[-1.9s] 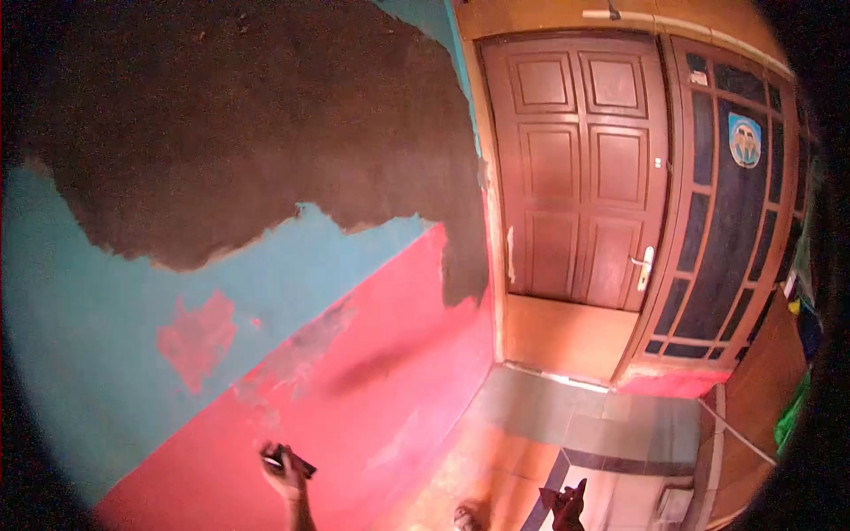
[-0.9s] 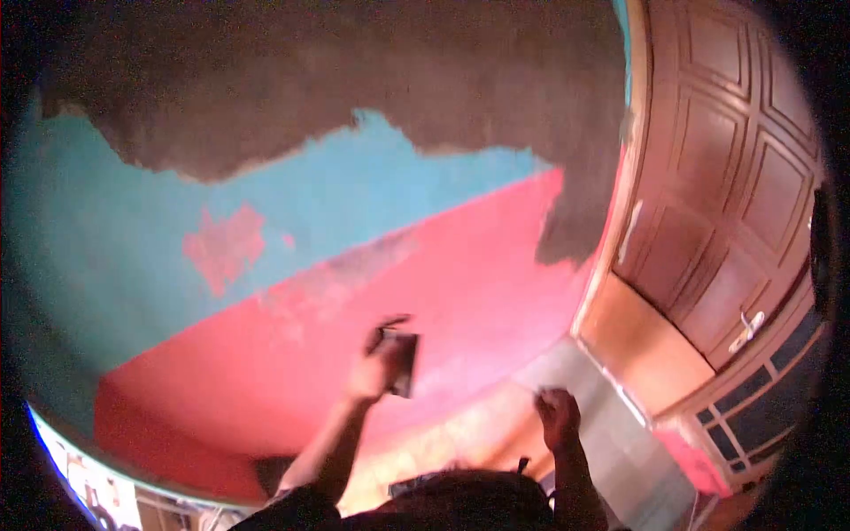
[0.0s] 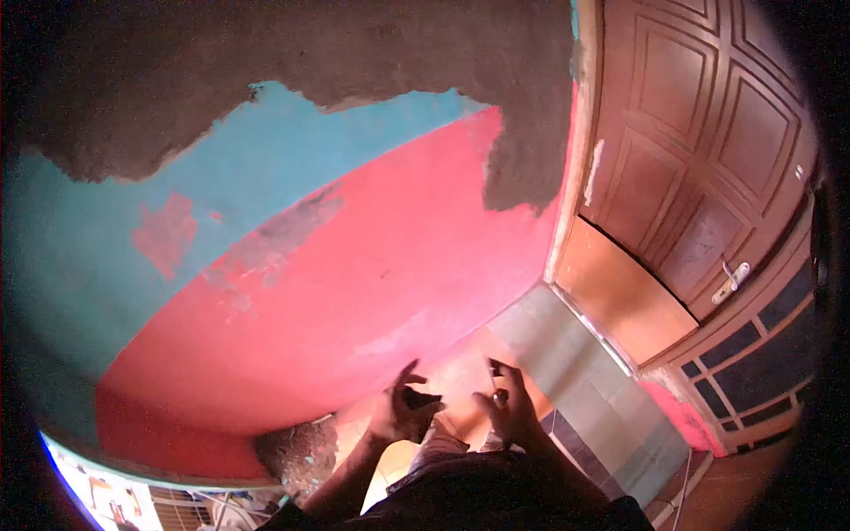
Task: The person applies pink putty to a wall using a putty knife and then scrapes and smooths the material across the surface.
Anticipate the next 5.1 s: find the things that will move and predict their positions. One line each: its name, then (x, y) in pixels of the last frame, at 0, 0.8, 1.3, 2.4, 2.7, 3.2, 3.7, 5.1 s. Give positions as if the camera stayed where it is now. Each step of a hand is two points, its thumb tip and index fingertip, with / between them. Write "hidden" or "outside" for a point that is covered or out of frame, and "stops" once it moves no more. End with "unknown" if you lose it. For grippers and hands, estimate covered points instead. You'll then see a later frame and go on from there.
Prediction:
metal putty knife: (497, 385) (530, 351) (453, 345) (300, 322) (246, 301) (186, 281) (166, 265) (158, 244)
small dark scraper: (421, 400) (327, 413) (183, 360) (141, 322) (141, 324) (107, 324) (40, 235) hidden
left hand: (437, 406)/(415, 366) (310, 396)/(307, 371) (194, 350)/(176, 332) (156, 317)/(126, 307) (156, 318)/(125, 307) (114, 312)/(97, 301) (43, 220)/(31, 211) (123, 239)/(121, 227)
right hand: (473, 399)/(491, 365) (510, 356)/(531, 330) (458, 336)/(447, 343) (309, 311)/(301, 315) (239, 297)/(253, 287) (182, 290)/(189, 266) (167, 272)/(167, 258) (151, 243)/(162, 220)

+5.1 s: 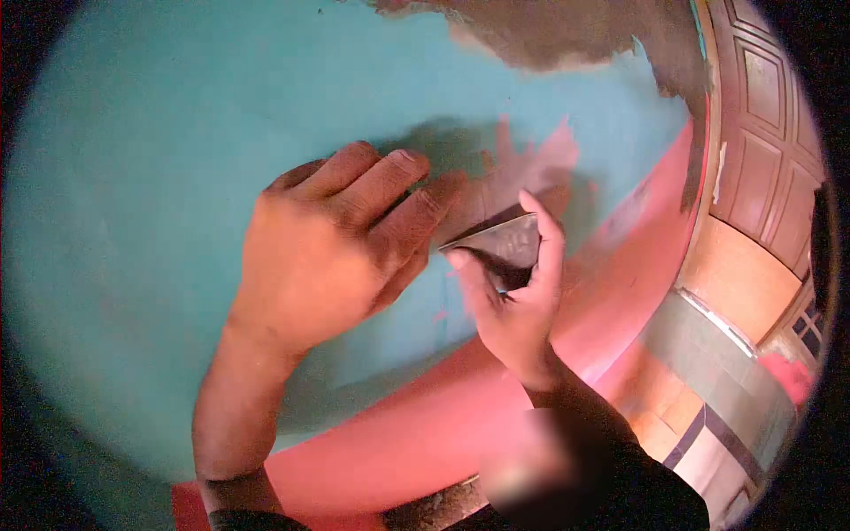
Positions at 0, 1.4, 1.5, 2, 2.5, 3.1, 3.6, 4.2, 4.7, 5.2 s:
metal putty knife: (505, 252) (513, 270) (510, 276) (583, 404) (551, 458) (562, 482) (676, 356) (642, 326) (522, 303) (504, 267)
small dark scraper: hidden hidden hidden (297, 401) (413, 520) (495, 509) (567, 440) (593, 397) (580, 412) (580, 412)
left hand: (409, 233)/(442, 183) (348, 198)/(354, 151) (342, 186)/(348, 139) (267, 424)/(251, 403) (379, 523)/(373, 510) outside/(467, 517) (567, 438)/(560, 431) (589, 389)/(584, 377) (561, 388)/(560, 364) (503, 327)/(519, 320)
right hand: (463, 254)/(528, 194) (469, 267)/(512, 257) (466, 278)/(508, 262) (558, 385)/(575, 333) (541, 447)/(544, 409) (549, 476)/(588, 397) (666, 357)/(670, 331) (645, 310)/(627, 301) (507, 324)/(542, 248) (490, 289)/(506, 209)

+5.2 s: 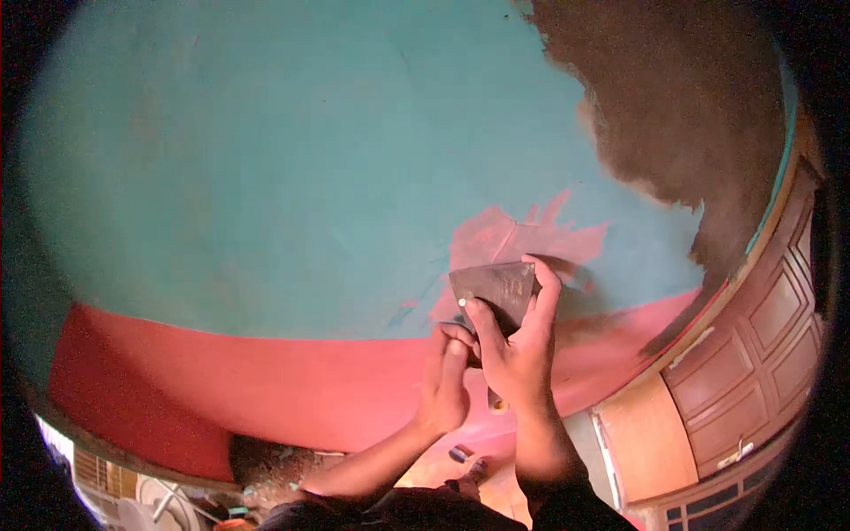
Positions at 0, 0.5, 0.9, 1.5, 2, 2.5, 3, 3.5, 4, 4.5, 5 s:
metal putty knife: (497, 297) (509, 281) (493, 275) (500, 279) (487, 278) (493, 285) (527, 278) (528, 261) (514, 267) (530, 255) (539, 244)
left hand: (464, 342)/(477, 344) (479, 357)/(466, 336) (375, 356)/(365, 307) (336, 295)/(314, 239) (329, 295)/(312, 244) (316, 294)/(295, 246) (304, 294)/(280, 249) (293, 294)/(271, 253) (292, 293)/(271, 253) (289, 292)/(272, 254) (282, 291)/(267, 257)
right hand: (476, 306)/(527, 256) (496, 305)/(532, 250) (475, 301)/(481, 248) (482, 299)/(490, 247) (475, 302)/(483, 248) (473, 301)/(484, 252) (521, 305)/(535, 253) (485, 256)/(537, 236) (473, 261)/(529, 237) (491, 238)/(539, 226) (492, 215)/(543, 219)

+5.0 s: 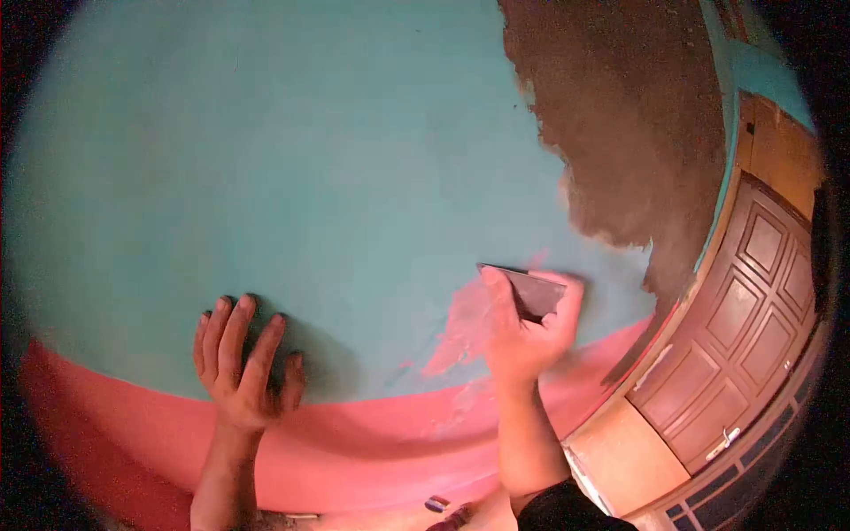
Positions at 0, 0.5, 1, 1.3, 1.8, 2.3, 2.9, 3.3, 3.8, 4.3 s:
metal putty knife: (530, 295) (506, 310) (519, 301) (543, 296) (470, 348) (469, 349) (471, 346) (469, 346) (467, 329) (479, 325)
right hand: (488, 274)/(532, 274) (473, 290)/(508, 287) (478, 288)/(511, 285) (502, 279)/(532, 282) (463, 326)/(462, 325) (452, 321)/(466, 324) (452, 320)/(466, 323) (450, 317)/(465, 323) (445, 304)/(461, 305) (459, 293)/(474, 301)

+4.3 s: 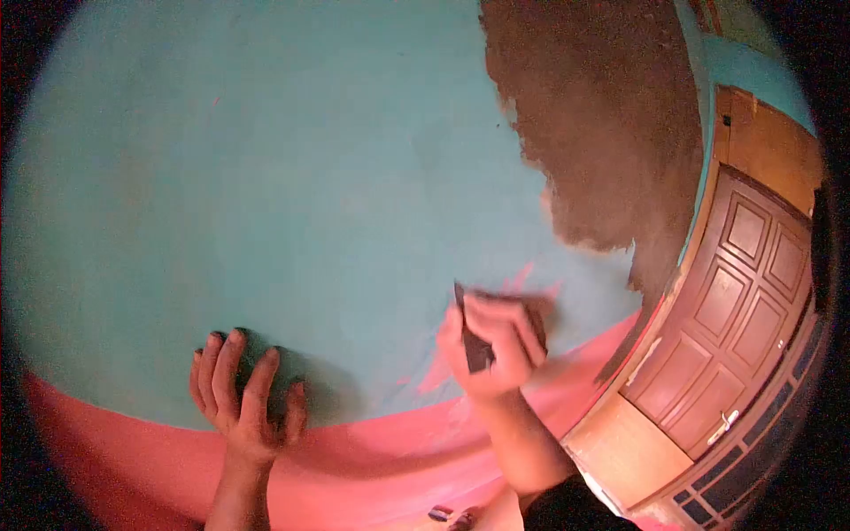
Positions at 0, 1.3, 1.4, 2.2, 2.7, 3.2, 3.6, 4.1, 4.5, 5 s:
metal putty knife: (473, 340) (490, 318) (482, 327) (470, 347) (485, 315) (500, 279) (477, 339) (496, 297) (500, 298) (498, 317)
left hand: (285, 384)/(269, 355) (286, 390)/(271, 358) (289, 392)/(273, 359) (232, 175)/(228, 41) outside outside outside outside outside outside
right hand: (451, 310)/(466, 317) (468, 288)/(485, 294) (464, 298)/(480, 304) (452, 318)/(470, 322) (481, 292)/(496, 286) (476, 246)/(489, 249) (459, 316)/(477, 324) (477, 270)/(496, 278) (487, 271)/(506, 279) (486, 289)/(506, 300)

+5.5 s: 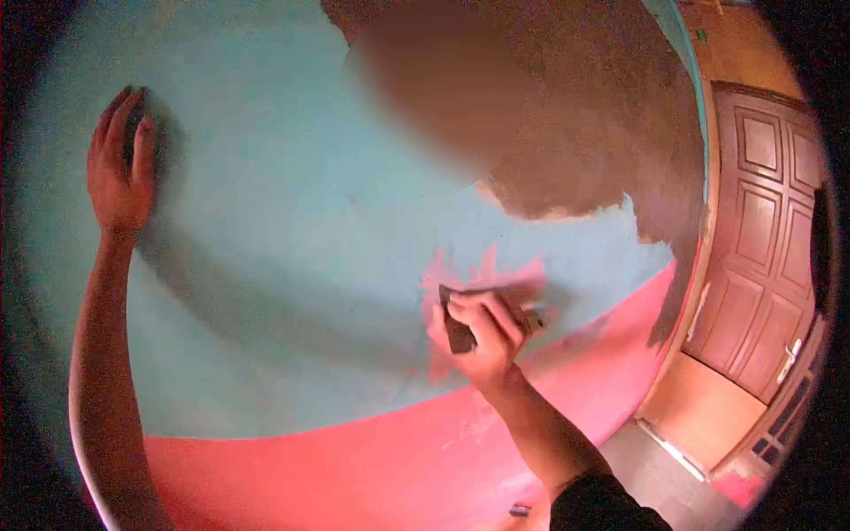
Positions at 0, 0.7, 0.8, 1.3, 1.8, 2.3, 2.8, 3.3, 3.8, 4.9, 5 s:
metal putty knife: (458, 325) (453, 310) (453, 261) (451, 313) (446, 244) (438, 354) (432, 386) (472, 368) (472, 342) (460, 349) (499, 338)
left hand: (141, 120)/(135, 91) (139, 124)/(132, 96) (142, 121)/(137, 93) (135, 126)/(131, 99) (136, 126)/(131, 100) (135, 125)/(129, 100) (134, 127)/(131, 101) (130, 125)/(128, 100) (128, 128)/(128, 103) (232, 411)/(180, 351) (235, 407)/(177, 350)
right hand: (442, 293)/(457, 300) (436, 280)/(450, 286) (435, 241)/(450, 246) (430, 283)/(447, 289) (431, 227)/(443, 232) (430, 330)/(437, 337) (416, 377)/(435, 381) (448, 357)/(471, 355) (438, 337)/(476, 323) (444, 336)/(499, 323) (462, 326)/(523, 319)

